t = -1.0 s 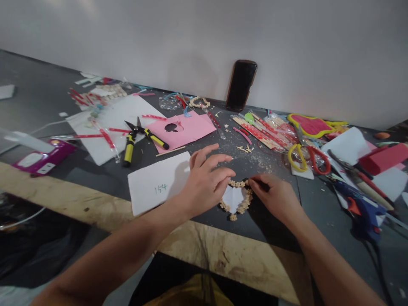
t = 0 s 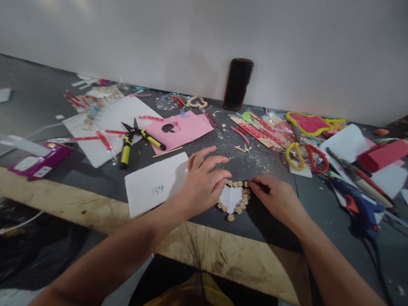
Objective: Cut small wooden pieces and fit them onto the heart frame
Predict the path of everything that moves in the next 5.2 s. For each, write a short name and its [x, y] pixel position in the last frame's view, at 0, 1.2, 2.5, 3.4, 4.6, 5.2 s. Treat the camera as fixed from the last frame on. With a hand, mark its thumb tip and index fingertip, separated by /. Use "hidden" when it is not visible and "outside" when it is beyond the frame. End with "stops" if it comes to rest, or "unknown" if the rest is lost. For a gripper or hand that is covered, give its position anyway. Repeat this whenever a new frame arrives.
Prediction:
left hand: [221, 176]/[230, 178] [219, 175]/[229, 176] [217, 174]/[227, 176] [228, 198]/[243, 198] [224, 195]/[240, 199] [221, 186]/[235, 186]
right hand: [252, 184]/[248, 186] [255, 187]/[248, 187] [253, 199]/[256, 201] [253, 196]/[254, 198] [250, 203]/[258, 204] [259, 198]/[258, 195]

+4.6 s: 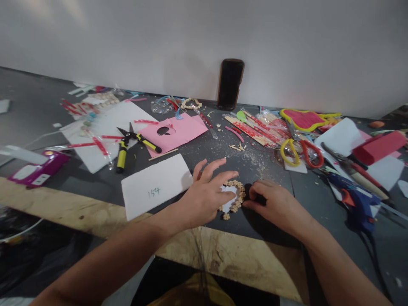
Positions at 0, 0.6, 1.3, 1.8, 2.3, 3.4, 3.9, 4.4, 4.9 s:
small wooden piece cluster: [226, 217] [226, 217] [226, 217] [226, 217] [226, 217] [230, 213] [232, 214] [232, 214] [226, 226]
left hand: [219, 194]/[234, 198] [215, 185]/[229, 185] [169, 212]/[181, 208] [170, 210]/[182, 207] stops
right hand: [245, 200]/[253, 201] [253, 196]/[252, 193] [244, 211]/[244, 210] [241, 208]/[242, 207] [235, 214]/[240, 215] [229, 217]/[232, 212] [229, 217]/[232, 208] [233, 221]/[239, 217] [232, 231]/[230, 224]

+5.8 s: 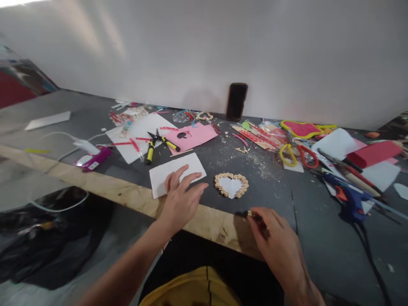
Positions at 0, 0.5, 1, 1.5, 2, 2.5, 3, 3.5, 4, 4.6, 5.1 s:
left hand: [198, 188]/[207, 185] [213, 186]/[214, 187] [214, 184]/[216, 185] [214, 184]/[215, 186] [214, 185]/[214, 185] [214, 183]/[215, 186] [213, 184]/[214, 184] [212, 183]/[216, 182] [213, 184]/[215, 186] stops
right hand: [252, 218]/[251, 212] [258, 223]/[254, 216] stops

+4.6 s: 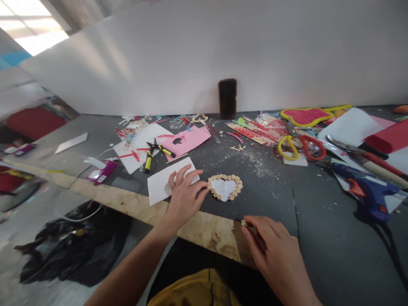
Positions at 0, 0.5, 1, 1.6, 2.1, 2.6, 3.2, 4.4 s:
left hand: [205, 188]/[207, 188] [206, 187]/[207, 189] [205, 187]/[206, 189] [204, 186]/[206, 187] [192, 189]/[209, 181] [192, 190]/[211, 181] [193, 189]/[209, 180] [206, 188]/[212, 188]

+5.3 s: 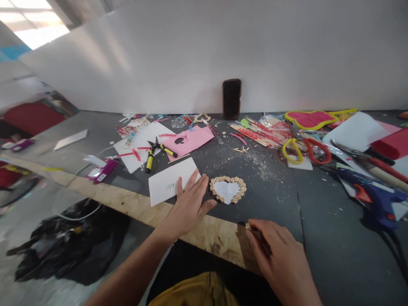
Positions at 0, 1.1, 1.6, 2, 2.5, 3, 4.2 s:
small wooden piece cluster: [248, 226] [248, 225] [248, 226] [248, 225] [251, 222] [258, 202] [257, 202]
left hand: [215, 200]/[208, 177] [223, 209]/[215, 176] [221, 216]/[213, 180] [223, 223]/[215, 185] [216, 218]/[207, 184] [199, 189]/[208, 171] [226, 179]/[231, 175]
right hand: [253, 230]/[248, 223] [253, 231]/[249, 224] [253, 231]/[249, 224] [253, 230]/[250, 223] [255, 226]/[254, 218] [263, 203]/[262, 196] [243, 174]/[235, 173]

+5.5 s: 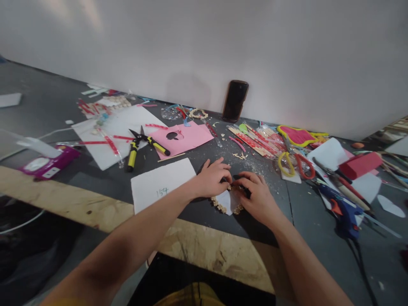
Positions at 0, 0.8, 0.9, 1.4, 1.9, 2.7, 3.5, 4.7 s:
left hand: [227, 185]/[230, 185] [227, 185]/[230, 186] [227, 185]/[231, 186] [229, 189]/[230, 186] [228, 190]/[230, 187] [231, 191]/[231, 187] stops
right hand: [238, 189]/[232, 185] [238, 190]/[232, 186] [238, 190]/[233, 186] [239, 190]/[232, 185] [238, 190]/[233, 187] [249, 186]/[243, 185] [249, 189]/[242, 190] [242, 190]/[237, 188]

